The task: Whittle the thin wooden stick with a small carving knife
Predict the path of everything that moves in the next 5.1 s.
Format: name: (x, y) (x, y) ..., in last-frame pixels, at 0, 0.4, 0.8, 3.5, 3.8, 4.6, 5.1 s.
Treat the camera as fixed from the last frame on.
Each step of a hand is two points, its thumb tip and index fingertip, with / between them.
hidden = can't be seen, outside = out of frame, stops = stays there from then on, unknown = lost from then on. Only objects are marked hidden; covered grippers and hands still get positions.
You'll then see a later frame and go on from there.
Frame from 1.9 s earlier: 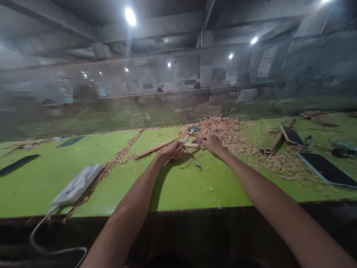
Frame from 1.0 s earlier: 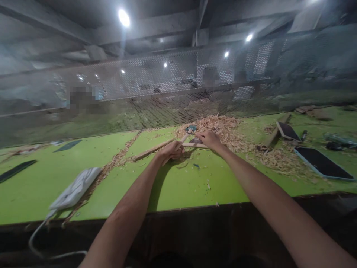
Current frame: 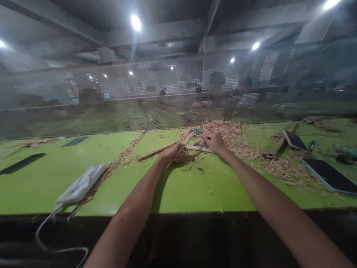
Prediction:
thin pale wooden stick: (187, 139) (188, 142) (191, 142) (192, 128) (191, 132) stops
small carving knife: (200, 136) (197, 138) (222, 135) (191, 138) (190, 141) (187, 143) (187, 142)
left hand: (188, 144)/(185, 154) (191, 144)/(186, 155) (190, 146)/(187, 156) (191, 138)/(188, 143) (194, 142)/(189, 145) (198, 141)/(189, 148) (195, 143)/(188, 146)
right hand: (200, 136)/(197, 138) (200, 139)/(197, 141) (215, 132)/(214, 137) (193, 141)/(189, 141) (192, 144)/(188, 143) (192, 145)/(190, 146) (192, 144)/(190, 146)

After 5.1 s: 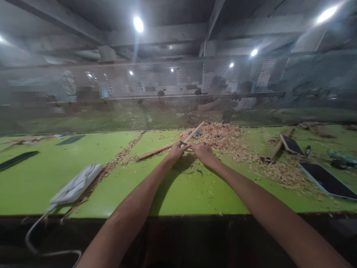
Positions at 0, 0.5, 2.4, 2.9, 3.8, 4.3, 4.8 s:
thin pale wooden stick: (192, 134) (191, 133) hidden hidden (194, 127) (192, 127) (192, 131)

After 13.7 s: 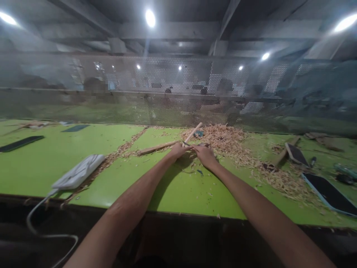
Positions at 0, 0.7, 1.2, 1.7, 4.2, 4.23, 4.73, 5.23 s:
thin pale wooden stick: (191, 134) (190, 133) (192, 134) (191, 136) (194, 133) (194, 133) (192, 144) (195, 138)
small carving knife: (188, 145) (189, 143) (188, 144) (189, 144) (188, 145) (188, 145) (202, 139) (190, 143)
left hand: (195, 149)/(186, 151) (193, 147)/(185, 150) (196, 148)/(186, 151) (193, 147)/(184, 151) (194, 151)/(190, 152) (194, 151)/(190, 152) (195, 150)/(190, 154) (194, 156)/(191, 152)
right hand: (194, 147)/(189, 147) (195, 147)/(191, 148) (195, 148)/(190, 147) (195, 148)/(192, 147) (192, 147)/(188, 145) (193, 148)/(188, 145) (206, 142)/(202, 140) (193, 147)/(190, 145)

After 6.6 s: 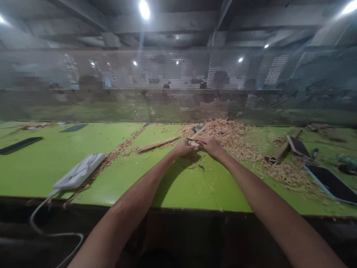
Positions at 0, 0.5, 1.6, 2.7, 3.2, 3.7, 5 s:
small carving knife: (192, 139) (219, 132) (212, 135) (197, 141) stops
right hand: (198, 142)/(194, 140) (218, 132)/(216, 133) (203, 131)/(209, 139) (195, 143)/(192, 142) stops

